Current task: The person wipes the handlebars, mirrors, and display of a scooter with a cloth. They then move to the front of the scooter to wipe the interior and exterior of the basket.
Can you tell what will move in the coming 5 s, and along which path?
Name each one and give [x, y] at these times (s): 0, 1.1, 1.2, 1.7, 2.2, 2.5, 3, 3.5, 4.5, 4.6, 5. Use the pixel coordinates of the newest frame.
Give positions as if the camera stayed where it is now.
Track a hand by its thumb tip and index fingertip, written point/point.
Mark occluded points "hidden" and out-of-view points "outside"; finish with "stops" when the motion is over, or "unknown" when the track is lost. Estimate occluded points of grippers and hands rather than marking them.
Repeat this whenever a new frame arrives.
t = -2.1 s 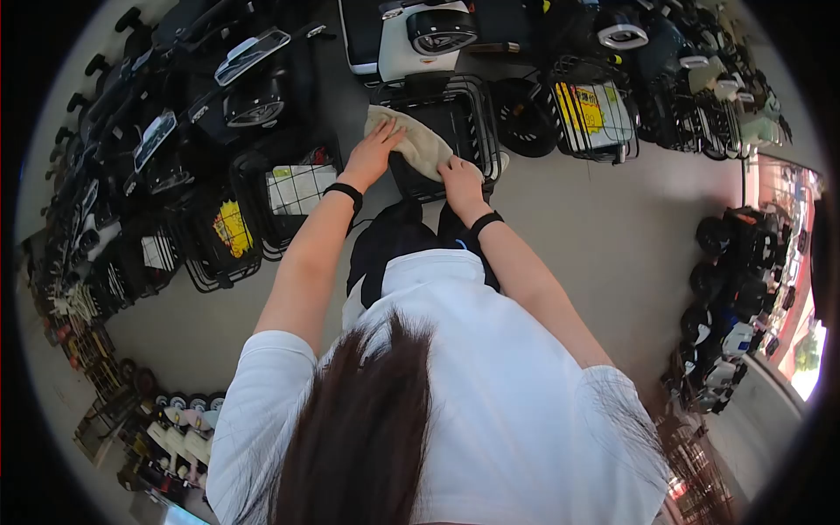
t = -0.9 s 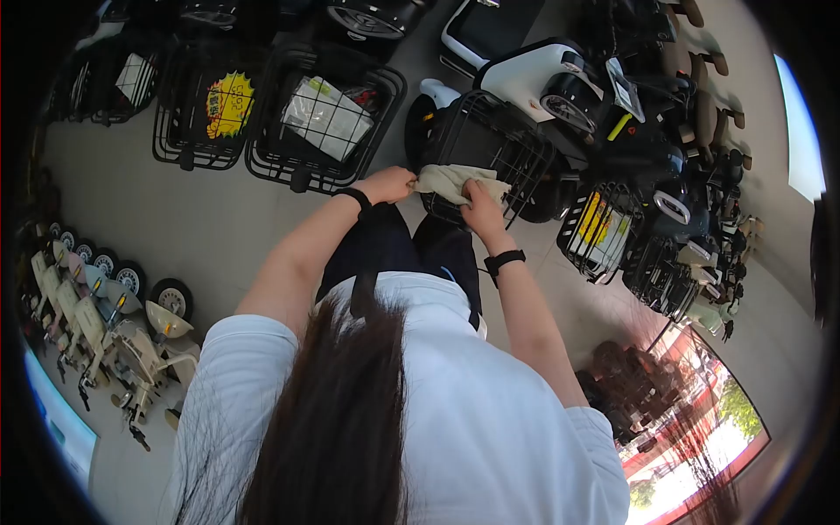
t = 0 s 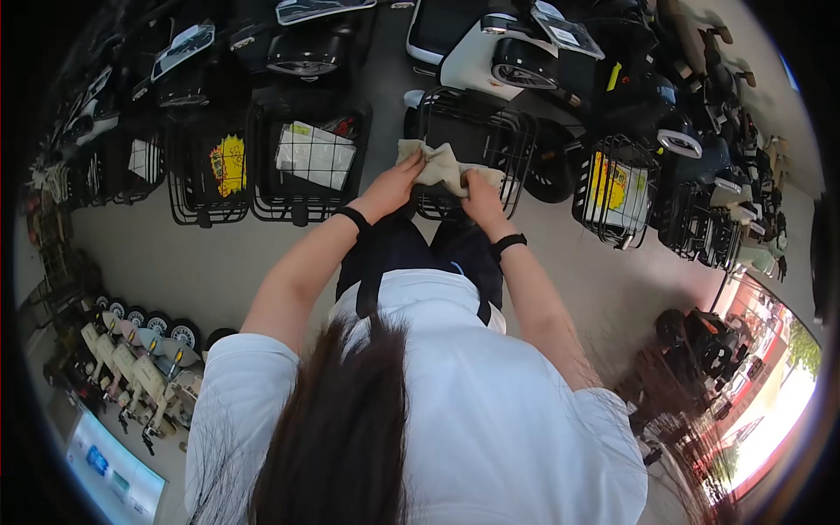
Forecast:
beige cleaning cloth: [444, 168] [478, 216] [481, 216] [498, 245] [433, 214] [387, 233] [299, 138] [307, 180] [452, 197] [448, 204] [462, 224]
left hand: [409, 181]/[425, 158] [451, 236]/[453, 210] [453, 233]/[452, 208] [469, 245]/[469, 236] [393, 217]/[405, 208] [340, 218]/[354, 209] [267, 157]/[276, 140] [272, 202]/[281, 186] [402, 197]/[428, 190] [400, 203]/[425, 196] [427, 214]/[442, 210]
right hand: [466, 196]/[467, 178] [509, 235]/[505, 224] [514, 237]/[509, 225] [530, 246]/[529, 236] [461, 234]/[459, 223] [420, 234]/[417, 221] [354, 156]/[345, 141] [354, 198]/[344, 185] [462, 220]/[462, 207] [457, 225]/[458, 210] [472, 249]/[471, 236]

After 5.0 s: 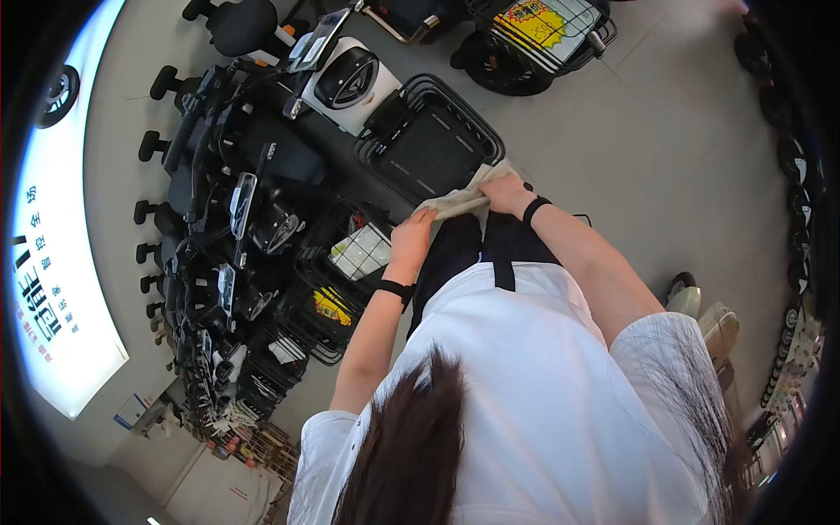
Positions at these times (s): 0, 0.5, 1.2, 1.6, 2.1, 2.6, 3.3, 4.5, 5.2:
beige cleaning cloth: [461, 198] [432, 155] [403, 86] [394, 109] [419, 87] [457, 103] [456, 98] [484, 133] [463, 142]
left hand: [424, 224]/[431, 210] [409, 190]/[410, 176] [381, 119]/[376, 105] [407, 145]/[392, 123] [419, 111]/[417, 88] [450, 118]/[454, 96] [453, 126]/[460, 96] [503, 128]/[499, 123] [447, 168]/[446, 146]
right hand: [494, 202]/[485, 195] [471, 145]/[461, 139] [439, 60]/[433, 56] [412, 86]/[401, 83] [450, 84]/[442, 91] [493, 126]/[487, 129] [465, 88]/[456, 94] [500, 137]/[491, 143] [513, 140]/[509, 142]

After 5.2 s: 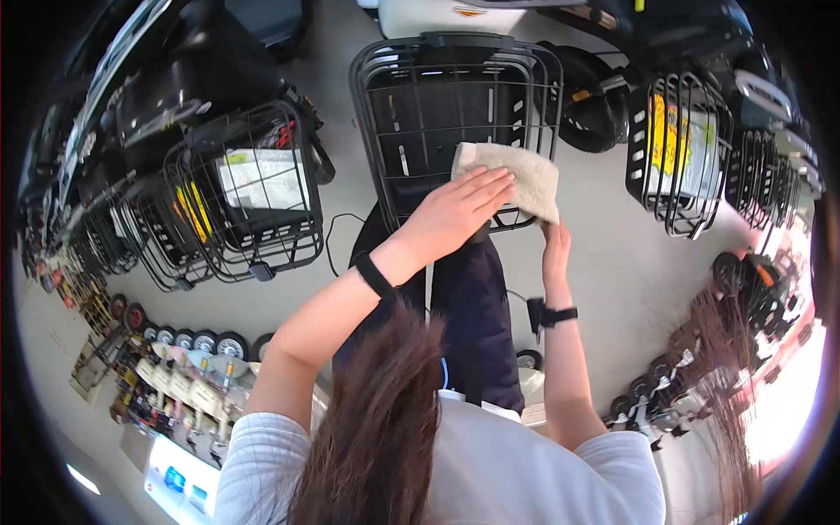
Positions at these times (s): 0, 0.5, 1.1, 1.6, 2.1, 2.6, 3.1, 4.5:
beige cleaning cloth: [514, 176] [404, 167] [347, 155] [396, 145] [396, 155] [400, 197] [350, 114] [399, 206]
left hand: [484, 210]/[511, 186] [342, 177]/[341, 143] [351, 153]/[340, 137] [379, 123]/[390, 114] [368, 148]/[377, 135] [371, 191]/[378, 180] [360, 110]/[357, 91] [377, 218]/[372, 191]
right hand: [554, 217]/[543, 208] [508, 221]/[484, 170] [355, 177]/[325, 156] [362, 196]/[352, 174] [366, 205]/[365, 192] [387, 232]/[385, 218] [351, 135]/[334, 131] [424, 243]/[385, 227]

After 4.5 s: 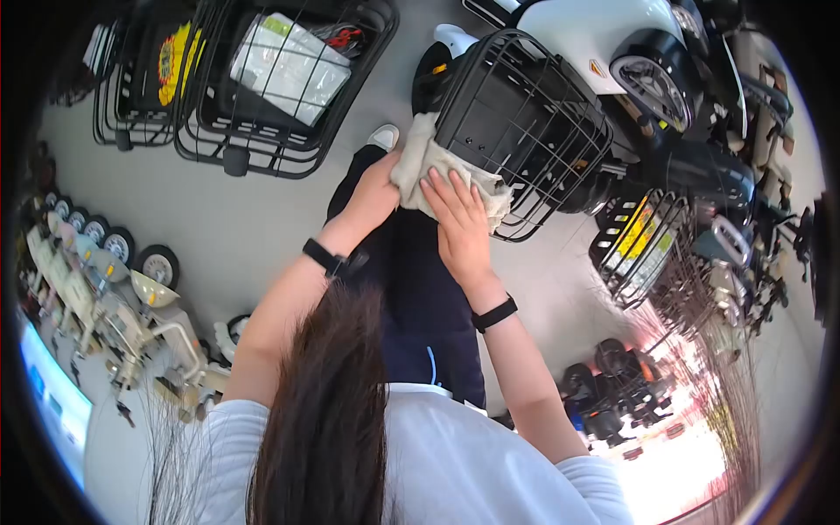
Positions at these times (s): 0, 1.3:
beige cleaning cloth: [444, 171] [560, 157]
left hand: [410, 170]/[417, 142] [484, 132]/[536, 125]
right hand: [447, 216]/[425, 183] [562, 207]/[573, 180]

